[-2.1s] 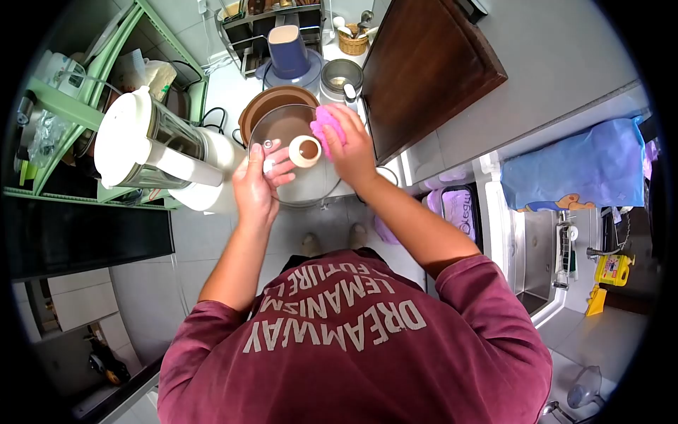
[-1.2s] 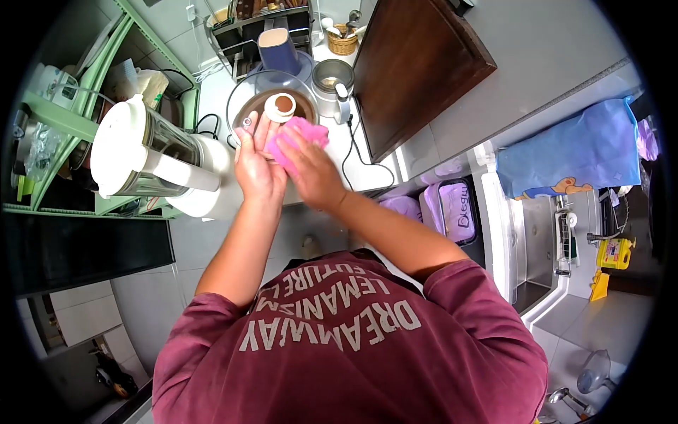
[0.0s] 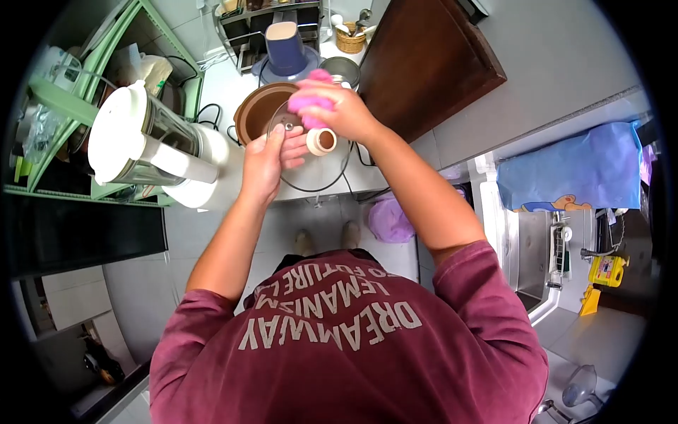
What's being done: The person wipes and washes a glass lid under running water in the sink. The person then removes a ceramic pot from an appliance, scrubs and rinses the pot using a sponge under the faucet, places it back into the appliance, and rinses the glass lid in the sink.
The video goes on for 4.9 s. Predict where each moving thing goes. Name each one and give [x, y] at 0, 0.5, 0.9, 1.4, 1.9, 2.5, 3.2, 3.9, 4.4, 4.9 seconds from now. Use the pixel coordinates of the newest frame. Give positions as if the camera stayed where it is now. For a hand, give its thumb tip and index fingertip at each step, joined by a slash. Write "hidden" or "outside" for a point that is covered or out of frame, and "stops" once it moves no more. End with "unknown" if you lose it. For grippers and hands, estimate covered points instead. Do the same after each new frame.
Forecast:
glass lid with cream knob: [309, 144] [285, 144] [354, 187] [498, 291] [547, 310] [558, 272] [552, 261] [560, 256] [560, 255] [559, 262]
pink cloth: [311, 98] [343, 141] [343, 141] [343, 141] [343, 141] hidden hidden hidden hidden hidden
chrome faucet lever: hidden hidden hidden hidden [584, 272] [570, 224] stops
left hand: [278, 122]/[296, 128] [247, 142]/[268, 139] [318, 159]/[337, 170] [499, 263]/[497, 270] [556, 277]/[554, 265] [560, 224]/[565, 217] [558, 244]/[553, 252] [569, 248]/[563, 253] [556, 252]/[555, 244] [560, 258]/[561, 247]
right hand: [307, 108]/[298, 102] [348, 119]/[356, 108] [395, 184]/[379, 183] [515, 301]/[510, 292] [548, 323]/[546, 318] [561, 284]/[558, 281] [556, 271]/[551, 270] [562, 251]/[563, 248] [564, 263]/[562, 259] [561, 269]/[559, 265]

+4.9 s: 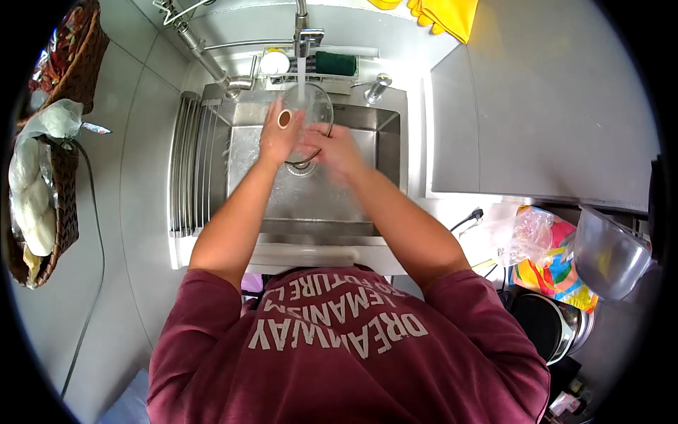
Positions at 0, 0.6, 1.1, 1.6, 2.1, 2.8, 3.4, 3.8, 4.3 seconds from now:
glass lid with cream knob: [303, 122] [295, 126] [300, 126] [292, 124] [299, 131] [285, 125] [293, 126] [300, 122] [307, 119]
left hand: [299, 112]/[283, 99] [260, 115]/[274, 111] [259, 122]/[268, 113] [305, 128]/[290, 110] [264, 112]/[278, 119] [254, 127]/[292, 135] [263, 115]/[255, 114] [296, 117]/[285, 108] [318, 110]/[318, 90]
right hand: [310, 134]/[304, 132] [309, 156]/[301, 132] [273, 144]/[266, 117] [312, 115]/[307, 112] [321, 122]/[316, 125] [316, 111]/[304, 106] [316, 112]/[308, 109] [306, 123]/[302, 121] [312, 120]/[307, 121]

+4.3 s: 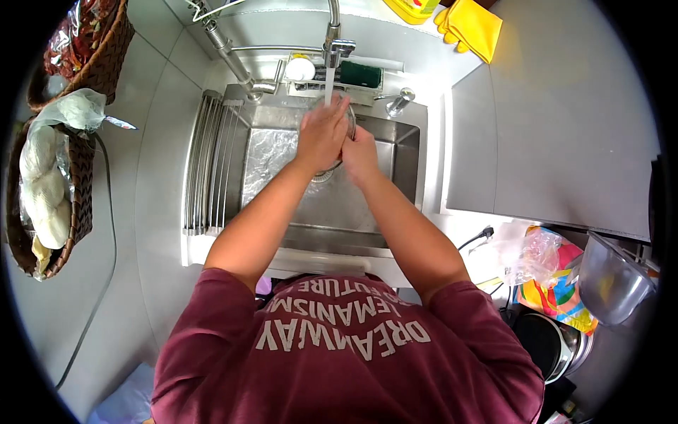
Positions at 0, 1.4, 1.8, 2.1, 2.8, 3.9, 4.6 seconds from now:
glass lid with cream knob: [332, 129] [362, 148] [364, 161] [363, 170] [358, 185] stops
left hand: [343, 121]/[344, 101] [269, 93]/[278, 77] [299, 145]/[298, 132] [303, 189]/[301, 179] [279, 199]/[275, 188] outside [185, 421]/[182, 420]
right hand: [336, 131]/[331, 131] [374, 145]/[371, 143] [372, 176]/[366, 169] [363, 186]/[356, 175] [325, 182]/[319, 178] [202, 421]/[188, 416] [189, 405]/[184, 399]

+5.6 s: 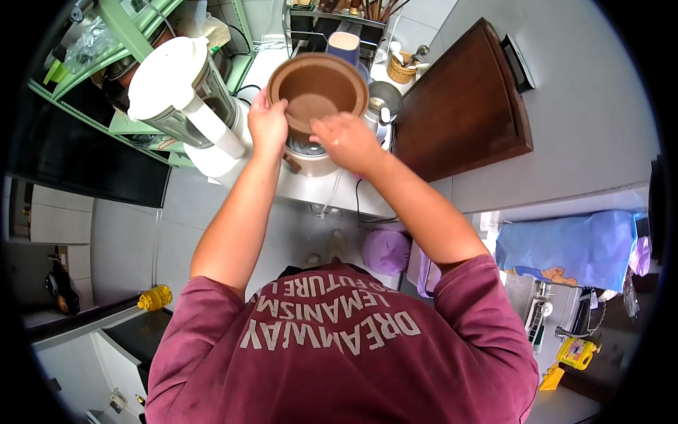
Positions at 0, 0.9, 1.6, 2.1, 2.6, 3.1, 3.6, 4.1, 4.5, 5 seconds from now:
brown ceramic pot: [317, 94] [387, 259] [521, 347] [526, 338] [524, 343] [523, 350] [524, 341] [530, 339] stops
left hand: [285, 101]/[279, 84] [335, 247]/[347, 236] [502, 336]/[497, 337] [517, 328]/[514, 325] [515, 333]/[511, 333] [515, 340]/[514, 338] [515, 333]/[511, 331] [535, 328]/[524, 318] [543, 298]/[546, 293] [543, 303]/[553, 293]
right hand: [315, 141]/[317, 128] [394, 288]/[392, 286] [501, 361]/[501, 361] [528, 364]/[533, 364] [523, 357]/[527, 353] [532, 355]/[525, 354] [536, 362]/[528, 364] [513, 345]/[510, 344] stops

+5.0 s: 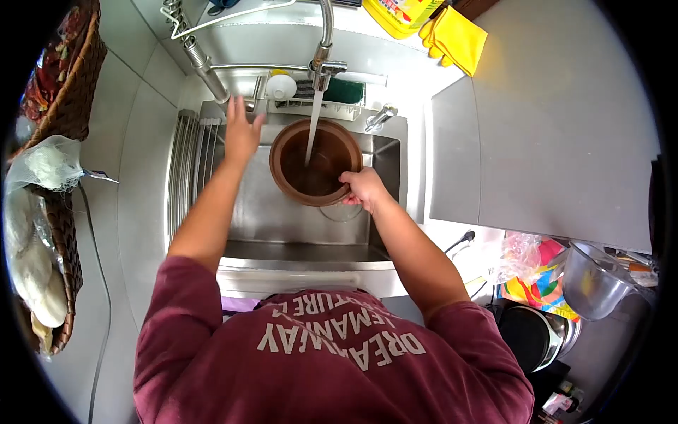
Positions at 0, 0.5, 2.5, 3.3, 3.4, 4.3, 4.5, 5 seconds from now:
brown ceramic pot: [316, 161] [285, 169] [318, 184] [312, 182] [310, 182] [292, 156] [287, 167] [299, 184]
dark green sponge: [344, 91] [339, 89] [298, 186] hidden hidden hidden hidden hidden
left hand: [259, 113]/[240, 93] [271, 194]/[271, 187] [299, 196]/[295, 183] [289, 199]/[284, 188] [289, 199]/[285, 188] [269, 168]/[266, 152] [263, 180]/[260, 166] [280, 194]/[276, 185]
right hand: [341, 176]/[342, 181] [344, 103]/[357, 100] [296, 192]/[295, 187] [294, 192]/[294, 187] [290, 178]/[292, 173] [306, 161]/[304, 155] [286, 191]/[285, 188] [291, 188]/[293, 185]

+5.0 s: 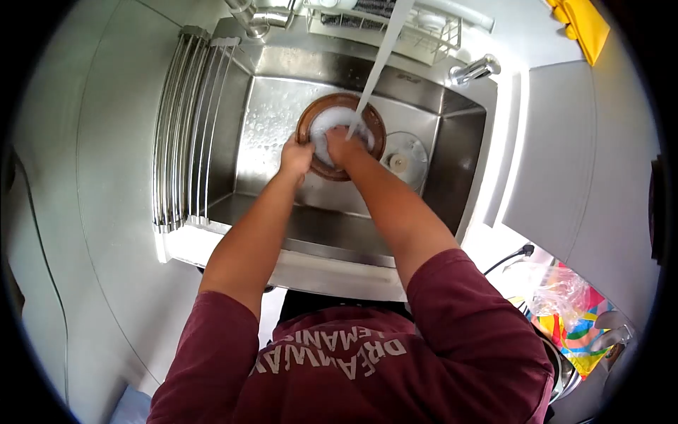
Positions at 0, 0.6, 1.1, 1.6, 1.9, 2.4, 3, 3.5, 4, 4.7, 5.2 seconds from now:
brown ceramic pot: [341, 137] [346, 134] [352, 136] [348, 131] [361, 132] [354, 129] stops
dark green sponge: hidden [337, 138] [315, 126] [323, 157] [363, 139] [377, 124] [371, 117] [364, 109] [367, 103] [373, 94] [370, 93]
left hand: [313, 145]/[310, 133] [316, 129]/[307, 128] [290, 122]/[324, 134] [298, 121]/[320, 131] [323, 128]/[332, 144] [320, 125]/[319, 134] [351, 68]/[400, 85] outside outside/[282, 9] stops
right hand: [330, 140]/[333, 136] [335, 132]/[340, 127] [318, 128]/[325, 118] [320, 157]/[319, 146] [370, 146]/[369, 136] [386, 128]/[387, 121] [356, 52]/[371, 58] [365, 85]/[367, 88] [372, 83]/[368, 87] [379, 73]/[372, 77] [378, 69]/[371, 73]

